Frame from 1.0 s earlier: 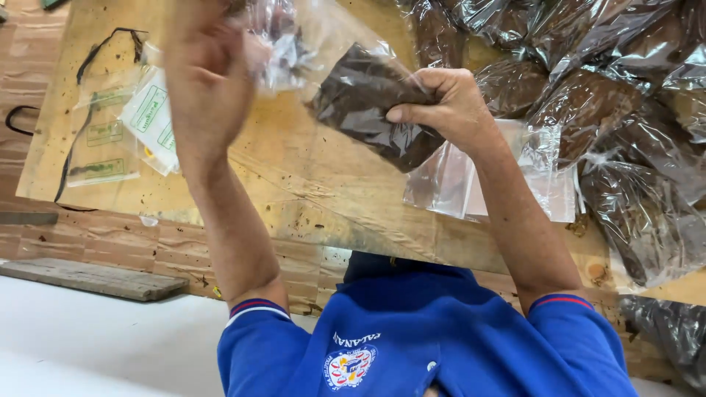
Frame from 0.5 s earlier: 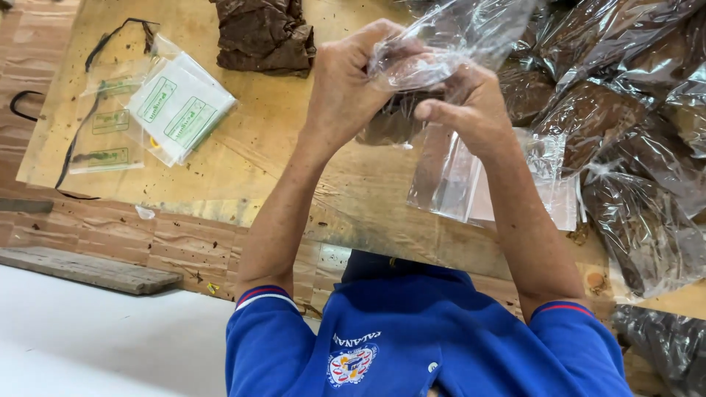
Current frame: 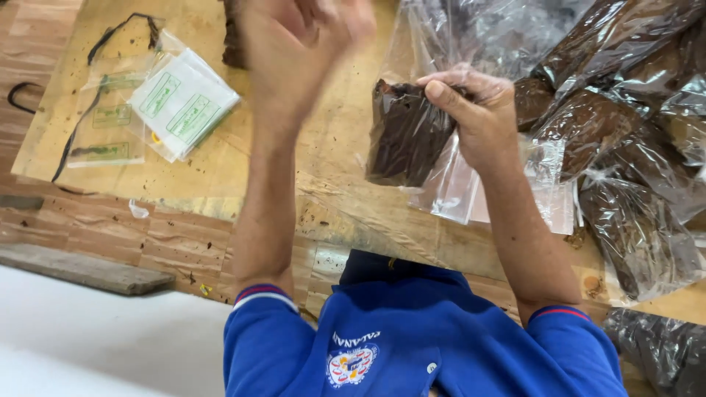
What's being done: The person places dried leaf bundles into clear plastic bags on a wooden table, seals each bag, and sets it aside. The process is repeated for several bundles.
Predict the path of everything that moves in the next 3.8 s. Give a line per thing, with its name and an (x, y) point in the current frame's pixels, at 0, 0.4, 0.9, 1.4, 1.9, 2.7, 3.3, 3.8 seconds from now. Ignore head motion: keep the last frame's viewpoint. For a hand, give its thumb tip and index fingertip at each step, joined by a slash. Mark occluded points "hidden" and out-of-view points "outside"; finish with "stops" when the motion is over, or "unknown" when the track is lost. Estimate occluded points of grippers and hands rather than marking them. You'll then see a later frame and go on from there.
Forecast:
clear bag with dried leaf bundle: (410, 119) (400, 169) (427, 166) (431, 209) (442, 184) (409, 238) (446, 152) (418, 141)
right hand: (429, 92)/(424, 89) (430, 119)/(432, 109) (453, 199)/(442, 77) (424, 192)/(422, 182) (430, 159)/(445, 157) (479, 221)/(466, 213) (467, 128)/(464, 119) (431, 128)/(432, 126)

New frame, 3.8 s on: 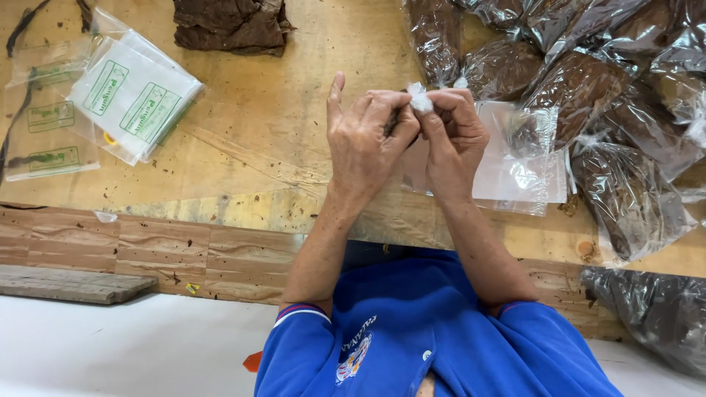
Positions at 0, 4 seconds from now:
left hand: (409, 109)/(412, 102) (376, 205)/(379, 191)

